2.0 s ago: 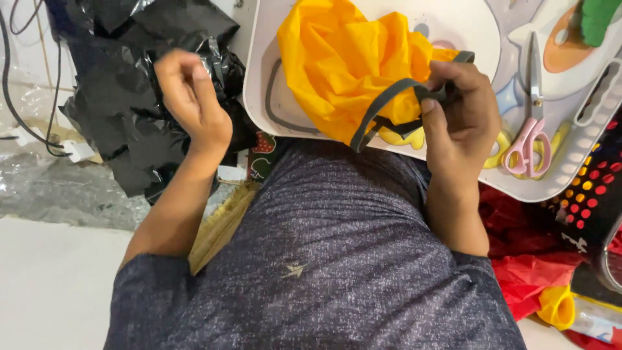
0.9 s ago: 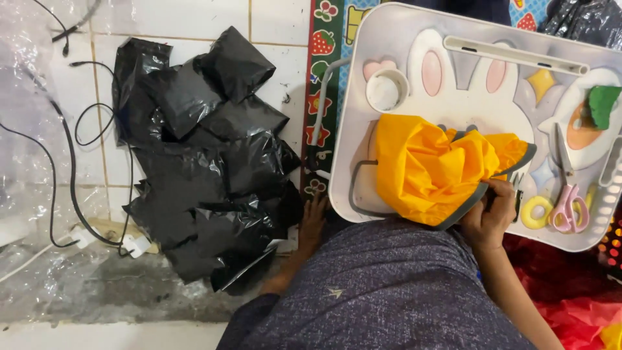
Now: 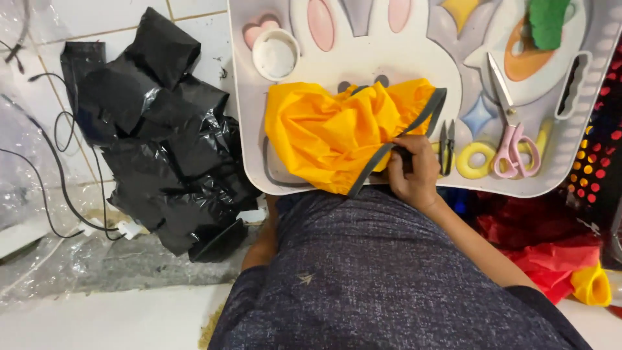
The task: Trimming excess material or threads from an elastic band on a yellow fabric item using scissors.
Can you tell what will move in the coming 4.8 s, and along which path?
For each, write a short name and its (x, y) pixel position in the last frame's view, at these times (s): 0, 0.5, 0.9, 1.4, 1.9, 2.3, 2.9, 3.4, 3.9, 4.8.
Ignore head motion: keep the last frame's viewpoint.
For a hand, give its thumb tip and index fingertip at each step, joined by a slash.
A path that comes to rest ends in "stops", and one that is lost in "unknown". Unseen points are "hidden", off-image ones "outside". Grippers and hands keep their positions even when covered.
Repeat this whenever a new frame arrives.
yellow fabric cover with gray elastic band: (345, 131) (379, 108) (383, 107) (403, 133) (391, 118) (388, 113) (373, 117) (361, 117) (354, 117) (353, 118)
pink-handled scissors: (511, 124) (511, 124) (511, 124) (511, 124) (511, 124) (511, 124) (506, 101) (515, 120) (492, 135) (479, 143)
left hand: (279, 186)/(281, 175) (260, 188)/(260, 186) (394, 178)/(364, 123) (403, 137)/(414, 136) (410, 146)/(415, 127) (408, 143)/(413, 120) (399, 145)/(405, 127) (392, 142)/(395, 126) (380, 145)/(387, 129) (375, 145)/(386, 132)
right hand: (397, 151)/(395, 139) (428, 126)/(428, 118) (417, 131)/(429, 117) (449, 111)/(467, 93) (428, 97)/(435, 89) (525, 122)/(546, 111) (503, 146)/(518, 131) (488, 179)/(495, 160) (485, 168)/(505, 158) (491, 175)/(500, 164)

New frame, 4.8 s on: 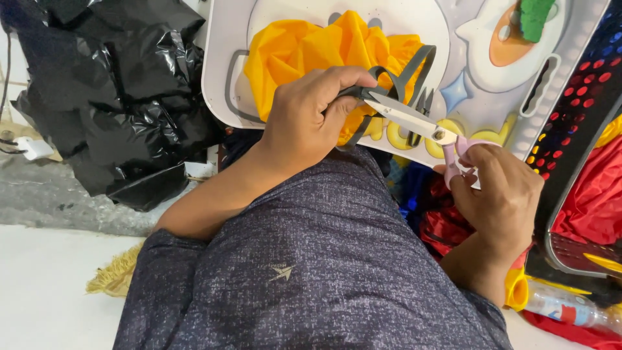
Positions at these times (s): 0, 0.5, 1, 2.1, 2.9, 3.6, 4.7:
pink-handled scissors: (447, 139) (443, 138) (442, 137) (441, 136) (444, 134) (444, 135) (482, 106)
left hand: (352, 100)/(368, 83) (352, 101)/(368, 83) (353, 104)/(368, 88) (349, 101)/(363, 84) (353, 98)/(366, 84) (352, 98)/(364, 79) (363, 93)/(361, 62)
right hand: (455, 165)/(467, 153) (452, 162)/(462, 153) (451, 157)/(462, 149) (445, 159)/(458, 148) (454, 156)/(466, 151) (449, 161)/(462, 151) (480, 138)/(494, 140)

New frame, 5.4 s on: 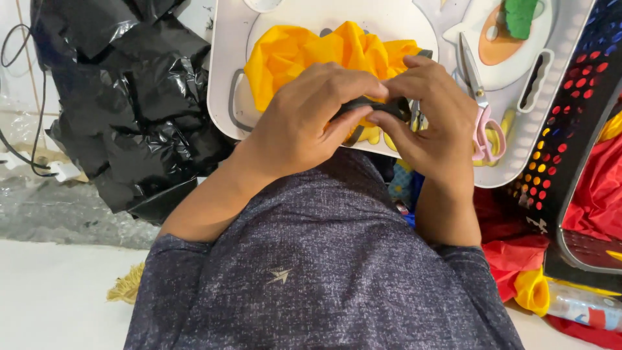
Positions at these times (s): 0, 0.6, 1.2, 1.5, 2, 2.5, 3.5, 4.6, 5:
yellow fabric cover with gray elastic band: (332, 60) (334, 48) (330, 86) (326, 84) (314, 75) (332, 83) (335, 76) (328, 78) (339, 77)
left hand: (367, 110)/(373, 86) (259, 56)/(260, 70) (255, 71)/(263, 83) (245, 61)/(254, 71) (268, 58)/(272, 49) (316, 102)/(312, 108) (324, 101)/(324, 94) (298, 96)/(289, 113) (320, 107)/(304, 105)
right hand: (367, 119)/(389, 93) (415, 87)/(416, 110) (415, 86)/(417, 79) (423, 59)/(421, 54) (379, 78)/(383, 59) (388, 102)/(396, 86) (374, 99)/(378, 86) (420, 87)/(420, 105) (406, 78)/(401, 77)

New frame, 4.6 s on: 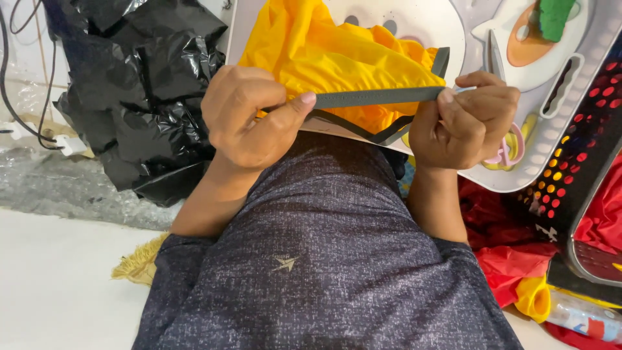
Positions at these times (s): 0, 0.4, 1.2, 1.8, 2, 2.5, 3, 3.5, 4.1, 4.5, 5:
yellow fabric cover with gray elastic band: (345, 66) (357, 66) (353, 64) (359, 59) (364, 59) (365, 57) (361, 58) (365, 56) (370, 68) (371, 65) (364, 65)
left hand: (313, 84)/(302, 101) (335, 97)/(318, 94) (336, 100)/(329, 84) (304, 80)/(300, 93) (305, 81)/(297, 102) (348, 92)/(318, 61) (349, 83)/(335, 67) (300, 71)/(297, 97) (327, 89)/(327, 92) (312, 81)/(310, 97) (312, 94)/(324, 77)
right hand: (441, 82)/(441, 101) (428, 72)/(422, 70) (375, 72)/(387, 65) (465, 55)/(461, 76) (471, 60)/(467, 82) (438, 51)/(453, 47) (423, 60)/(434, 62) (456, 56)/(454, 69) (449, 61)/(445, 60) (485, 41)/(479, 46) (429, 55)/(438, 47)

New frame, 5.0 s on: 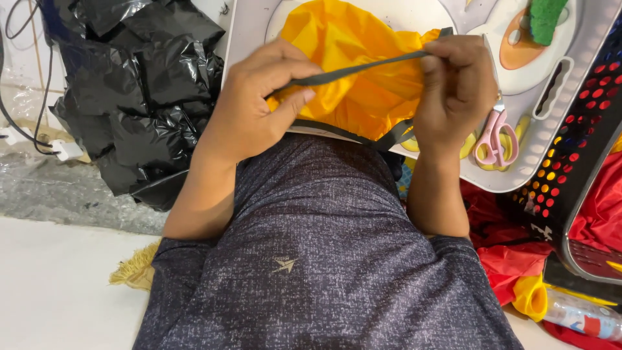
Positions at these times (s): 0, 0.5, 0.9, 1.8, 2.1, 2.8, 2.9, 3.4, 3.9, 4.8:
yellow fabric cover with gray elastic band: (360, 68) (334, 50) (349, 48) (356, 54) (349, 54) (354, 52) (354, 54) (354, 53) (355, 56) (359, 70)
left hand: (309, 97)/(320, 80) (265, 42)/(256, 46) (350, 93)/(346, 93) (294, 78)/(294, 106) (317, 79)/(317, 94) (314, 81)/(311, 96) (315, 81)/(310, 96) (301, 63)/(301, 58) (302, 38)/(295, 35) (287, 65)/(300, 63)
right hand: (423, 59)/(431, 51) (393, 59)/(412, 43) (382, 97)/(391, 92) (447, 73)/(449, 86) (398, 81)/(402, 79) (422, 75)/(422, 92) (417, 78)/(419, 94) (400, 78)/(407, 68) (439, 63)/(441, 62) (447, 62)/(442, 64)

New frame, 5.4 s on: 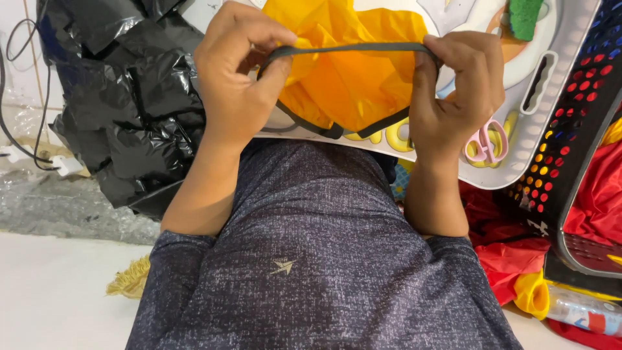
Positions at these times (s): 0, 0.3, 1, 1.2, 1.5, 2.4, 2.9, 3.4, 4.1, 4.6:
yellow fabric cover with gray elastic band: (345, 63) (335, 63) (341, 56) (346, 55) (351, 59) (312, 56) (299, 81) (320, 82) (292, 80) (294, 83)
left hand: (289, 52)/(288, 42) (279, 31)/(278, 1) (276, 31)/outside (316, 76)/(321, 40) (330, 87)/(314, 84) (258, 40)/(258, 45) (212, 22)/(219, 32) (284, 32)/(275, 15) (333, 92)/(338, 88) (342, 94)/(337, 89)
right hand: (414, 51)/(426, 45) (376, 88)/(391, 104) (323, 100)/(326, 91) (332, 100)/(336, 95) (353, 91)/(355, 88) (345, 122)/(374, 104) (403, 98)/(400, 96) (402, 99)/(399, 101) (483, 114)/(500, 109) (475, 140)/(491, 127)

